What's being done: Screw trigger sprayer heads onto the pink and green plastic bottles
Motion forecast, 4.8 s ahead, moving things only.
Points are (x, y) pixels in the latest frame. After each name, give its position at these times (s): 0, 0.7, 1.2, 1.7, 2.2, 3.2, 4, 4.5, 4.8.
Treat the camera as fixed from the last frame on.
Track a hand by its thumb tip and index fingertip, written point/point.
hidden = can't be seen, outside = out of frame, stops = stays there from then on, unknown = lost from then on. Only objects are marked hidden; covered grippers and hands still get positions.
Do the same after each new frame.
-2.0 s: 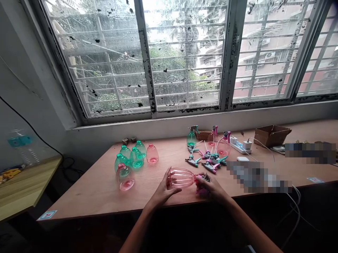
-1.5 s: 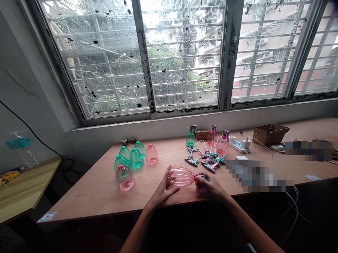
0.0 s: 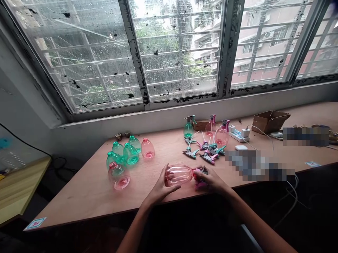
left hand: (179, 186)/(168, 162) (179, 186)/(168, 161) (179, 185)/(167, 162) (180, 186)/(167, 162) (176, 182)/(164, 162) (175, 179)/(169, 165) (176, 182)/(171, 166) stops

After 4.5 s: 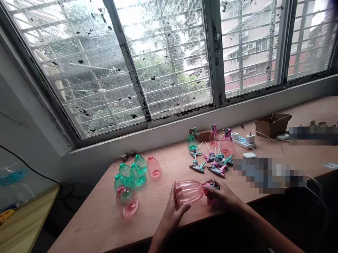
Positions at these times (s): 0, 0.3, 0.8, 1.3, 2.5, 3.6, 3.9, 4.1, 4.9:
pink trigger sprayer head: (212, 189) (211, 188) (209, 189) (211, 190) (213, 192) (214, 192) (215, 196) (215, 193) (211, 191)
left hand: (189, 204)/(176, 180) (188, 203)/(173, 182) (188, 204)/(174, 183) (187, 201)/(177, 183) (185, 197)/(176, 182) (189, 201)/(179, 181) stops
right hand: (205, 186)/(205, 187) (205, 187)/(204, 186) (203, 186)/(204, 187) (205, 188)/(205, 188) (207, 190)/(206, 189) (207, 190)/(208, 191) stops

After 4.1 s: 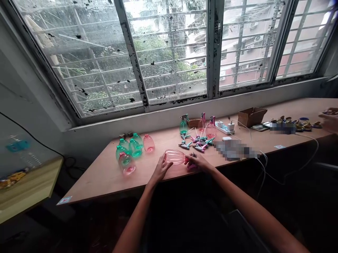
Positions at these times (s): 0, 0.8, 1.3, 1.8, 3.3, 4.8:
pink plastic bottle: (175, 157) (175, 161) (176, 161) (178, 167) (178, 140) (192, 129)
pink trigger sprayer head: (191, 159) (190, 158) (190, 158) (192, 164) (193, 133) (192, 118)
left hand: (172, 162)/(169, 152) (172, 163)/(167, 152) (172, 164)/(165, 151) (174, 172)/(166, 152) (157, 161)/(158, 158) (139, 155)/(125, 149)
right hand: (186, 156)/(187, 160) (185, 156)/(186, 159) (185, 156)/(185, 159) (188, 154)/(188, 163) (192, 134)/(192, 133) (191, 121)/(193, 116)

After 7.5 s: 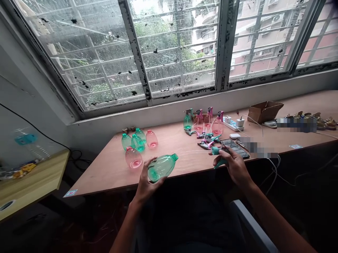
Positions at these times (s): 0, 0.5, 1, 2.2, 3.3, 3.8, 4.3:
green plastic bottle: (161, 168) (174, 185) (176, 196) (176, 192) (177, 167) (177, 162) (177, 164)
teal trigger sprayer head: (220, 153) (205, 195) (207, 215) (203, 207) (194, 171) (191, 161) (192, 162)
left hand: (166, 176)/(157, 159) (176, 191)/(166, 171) (179, 207)/(164, 176) (178, 203)/(165, 173) unknown
right hand: (219, 151)/(216, 150) (201, 180)/(195, 174) (195, 195)/(195, 188) (195, 194)/(194, 190) (193, 169)/(193, 171) (192, 164)/(193, 165) (193, 165)/(193, 166)

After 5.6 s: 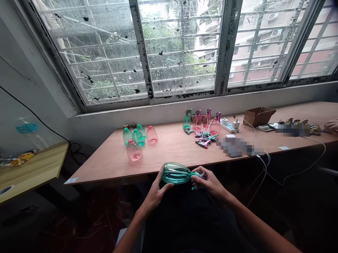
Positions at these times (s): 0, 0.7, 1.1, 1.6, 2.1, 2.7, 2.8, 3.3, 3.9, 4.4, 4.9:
green plastic bottle: (176, 174) (175, 152) (174, 151) stops
teal trigger sprayer head: (198, 177) (193, 158) (192, 154) (190, 153) (189, 149) stops
left hand: (172, 182)/(165, 164) (172, 159)/(167, 145) (169, 153)/(166, 144) (171, 154)/(169, 146) (170, 149)/(167, 142) (170, 153)/(163, 142) (171, 154)/(164, 142) stops
right hand: (193, 177)/(193, 175) (188, 154)/(188, 156) (186, 150)/(188, 154) (186, 149)/(186, 152) (184, 147)/(185, 149) stops

